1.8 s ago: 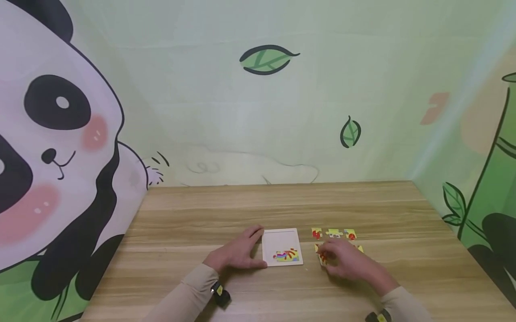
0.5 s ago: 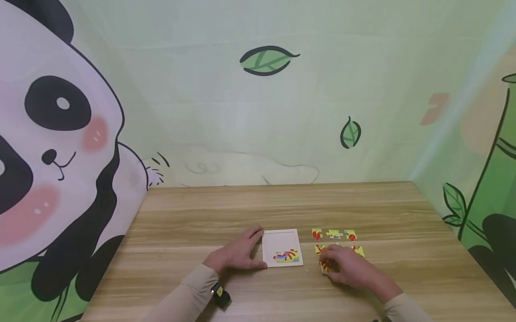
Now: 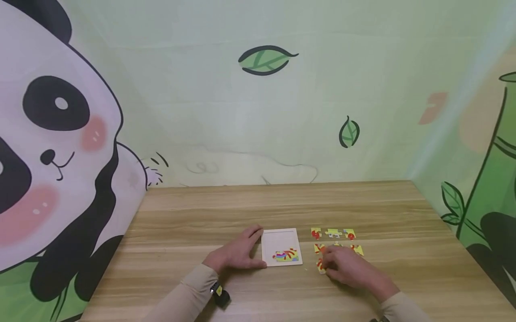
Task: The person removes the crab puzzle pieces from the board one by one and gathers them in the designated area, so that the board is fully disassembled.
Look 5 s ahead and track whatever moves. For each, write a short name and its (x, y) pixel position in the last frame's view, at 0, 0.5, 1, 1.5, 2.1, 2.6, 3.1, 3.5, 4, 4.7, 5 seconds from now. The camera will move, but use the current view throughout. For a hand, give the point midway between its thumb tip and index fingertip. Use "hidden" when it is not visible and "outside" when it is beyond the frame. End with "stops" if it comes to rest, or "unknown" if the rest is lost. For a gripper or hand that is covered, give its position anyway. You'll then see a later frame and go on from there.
right hand: (317, 263) (317, 261) (316, 260) (310, 252) (300, 246) (289, 244) (280, 246) (277, 248) stops

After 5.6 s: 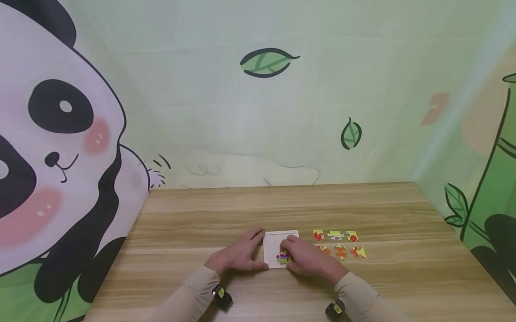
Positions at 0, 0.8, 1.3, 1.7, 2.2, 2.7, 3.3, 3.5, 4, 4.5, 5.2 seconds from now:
puzzle piece with purple, red and blue stripes: (283, 257) (287, 253) (286, 252) (287, 250) (295, 246) (307, 247) (318, 250) (323, 250) (331, 256) (339, 264) (344, 270)
right hand: (279, 251) (281, 249) (280, 248) (280, 246) (286, 244) (297, 243) (307, 246) (312, 247) (321, 252) (328, 258) (333, 263)

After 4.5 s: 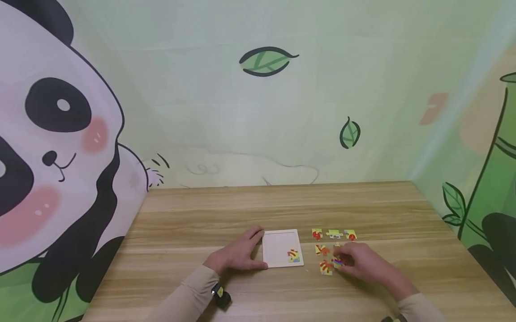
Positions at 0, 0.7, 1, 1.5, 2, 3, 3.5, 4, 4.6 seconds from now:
puzzle piece with purple, red and blue stripes: (338, 263) (342, 269) stops
right hand: (326, 257) (332, 262) (334, 263) (332, 263) (332, 262) (305, 248) (294, 248) (287, 249) (286, 249)

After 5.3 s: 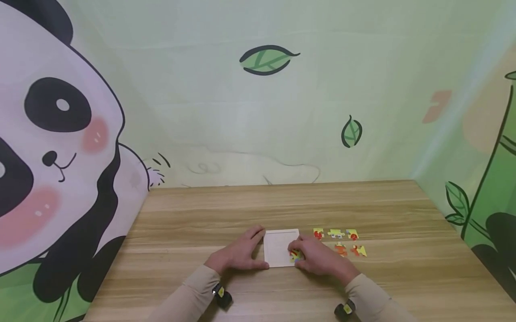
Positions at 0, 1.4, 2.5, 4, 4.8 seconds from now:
yellow corner puzzle piece with red crab legs: (296, 255) (323, 248) (354, 257) (369, 273) (367, 272)
right hand: (286, 251) (307, 243) (339, 252) (355, 267) (328, 238)

